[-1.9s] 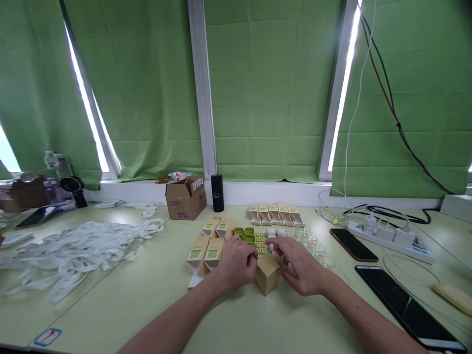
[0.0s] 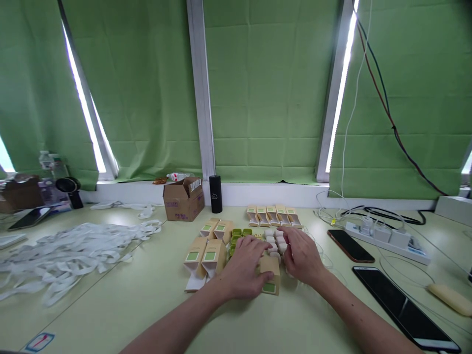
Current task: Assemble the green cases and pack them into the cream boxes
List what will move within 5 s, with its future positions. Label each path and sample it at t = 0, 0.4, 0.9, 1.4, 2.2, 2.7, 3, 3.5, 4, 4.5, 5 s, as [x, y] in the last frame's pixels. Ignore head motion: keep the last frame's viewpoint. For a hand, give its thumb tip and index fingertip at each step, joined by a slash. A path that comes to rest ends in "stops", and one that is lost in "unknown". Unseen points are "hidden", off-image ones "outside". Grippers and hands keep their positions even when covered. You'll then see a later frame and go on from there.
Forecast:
cream box with green label: [271, 274] [272, 275] [247, 207] [238, 211] hidden hidden [237, 210] stops
green plastic case: hidden hidden [232, 277] [232, 277] [232, 277] [232, 277] [232, 277] [234, 280] [234, 278] [256, 257] [266, 244]
left hand: [270, 276]/[273, 254] [270, 284]/[279, 262] [246, 211]/[250, 198] [241, 209]/[239, 203] [239, 223]/[238, 216] unknown
right hand: [288, 248]/[277, 232] [289, 248]/[278, 231] [285, 251]/[274, 239] [270, 265]/[262, 263] [264, 271]/[256, 269] [263, 274]/[257, 271] [263, 275]/[256, 273] [265, 289]/[266, 295] [264, 293]/[267, 300] [266, 267]/[263, 248] [272, 251]/[273, 236]

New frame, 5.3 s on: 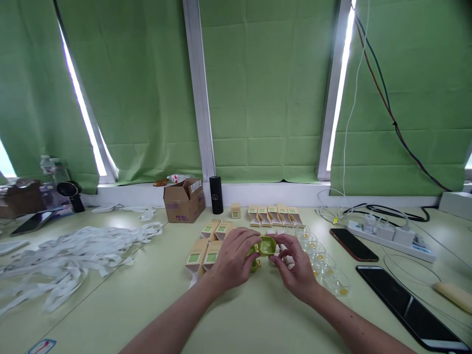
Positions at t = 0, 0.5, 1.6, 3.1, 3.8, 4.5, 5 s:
green plastic case: [267, 246] [263, 244] [268, 247] [251, 234] [253, 233] [257, 238] [261, 242]
small yellow clip: hidden hidden hidden hidden hidden [261, 264] [272, 246]
left hand: [255, 252]/[264, 243] [256, 246]/[255, 239] [259, 254]/[263, 239] [250, 238]/[251, 226] [251, 239]/[250, 225] [257, 245]/[254, 229] [263, 253]/[258, 233]
right hand: [274, 254]/[273, 239] [270, 257]/[267, 239] [271, 253]/[269, 243] [269, 276]/[261, 276] [267, 269]/[264, 273] [269, 264]/[258, 261] [276, 244]/[271, 246]

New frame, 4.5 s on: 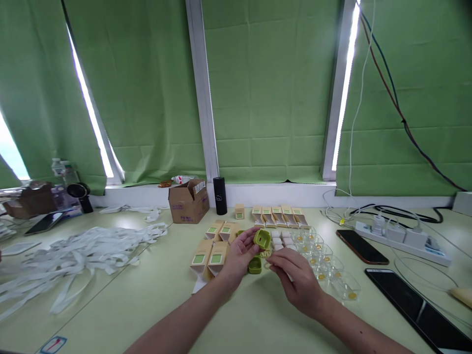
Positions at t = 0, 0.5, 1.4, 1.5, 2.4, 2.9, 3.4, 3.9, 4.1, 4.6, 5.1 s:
green plastic case: [263, 239] [267, 243] [271, 247] [271, 248] [271, 252] stops
small yellow clip: [268, 265] [278, 247] [277, 248] [277, 249] hidden hidden hidden hidden hidden [265, 251] [265, 251]
left hand: [262, 246]/[259, 229] [269, 254]/[264, 234] [273, 262]/[266, 240] [274, 263]/[267, 241] [276, 268]/[271, 245] [277, 270]/[273, 247] [276, 269]/[274, 247] [269, 260]/[269, 241] [271, 261]/[269, 239] [267, 252]/[266, 256] [268, 252]/[265, 257]
right hand: [275, 266]/[264, 263] [282, 245]/[277, 247] [279, 250]/[278, 247] [279, 250]/[277, 248] [281, 253]/[275, 254] [281, 254]/[274, 258] [280, 255]/[273, 258] [278, 260]/[273, 239] [279, 260]/[272, 241] stops

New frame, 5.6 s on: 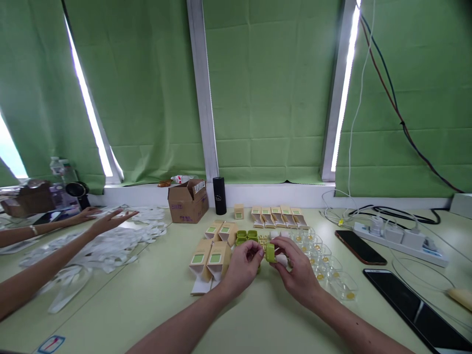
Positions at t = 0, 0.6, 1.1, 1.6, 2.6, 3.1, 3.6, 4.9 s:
left hand: [267, 251]/[263, 256] [266, 250]/[262, 255] [265, 248]/[260, 254] [259, 245]/[257, 246] [267, 260]/[269, 241] stops

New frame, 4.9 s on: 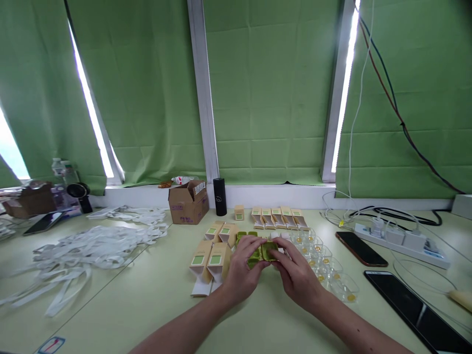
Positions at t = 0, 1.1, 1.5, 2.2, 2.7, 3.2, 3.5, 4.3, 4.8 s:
green plastic case: [269, 251] [267, 249] [268, 254] [272, 252] [270, 254] [262, 241] [260, 239] stops
white rounded insert: hidden hidden hidden hidden hidden [300, 274] [300, 274] [289, 264] [280, 245]
left hand: [266, 260]/[269, 242] [264, 245]/[260, 252] [266, 246]/[260, 257] [263, 260]/[268, 241] [265, 264]/[273, 246] [266, 252]/[258, 233] [264, 250]/[255, 231] [263, 249]/[254, 231] [261, 246]/[254, 229]
right hand: [279, 260]/[267, 251] [277, 260]/[270, 241] [274, 261]/[268, 244] [276, 257]/[271, 246] [279, 250]/[272, 250] [291, 233]/[286, 234] [299, 250]/[297, 251] [297, 269]/[291, 260] [285, 252]/[280, 239]

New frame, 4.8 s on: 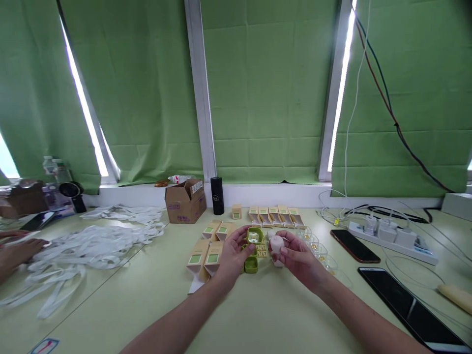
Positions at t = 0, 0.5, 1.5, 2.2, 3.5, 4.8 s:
green plastic case: [254, 236] [256, 237] [261, 245] [263, 247] [263, 249] [260, 252]
white rounded insert: [277, 244] [276, 250] [272, 245] [272, 247] [272, 250] [266, 255]
left hand: [258, 245]/[251, 227] [258, 244]/[254, 227] [261, 244]/[260, 236] [263, 249]/[261, 238] [272, 261]/[267, 241] [271, 257]/[273, 247]
right hand: [281, 250]/[277, 238] [274, 258]/[270, 241] [272, 245]/[268, 239] [270, 248]/[267, 244] [270, 247]/[265, 241] [270, 261]/[262, 248]

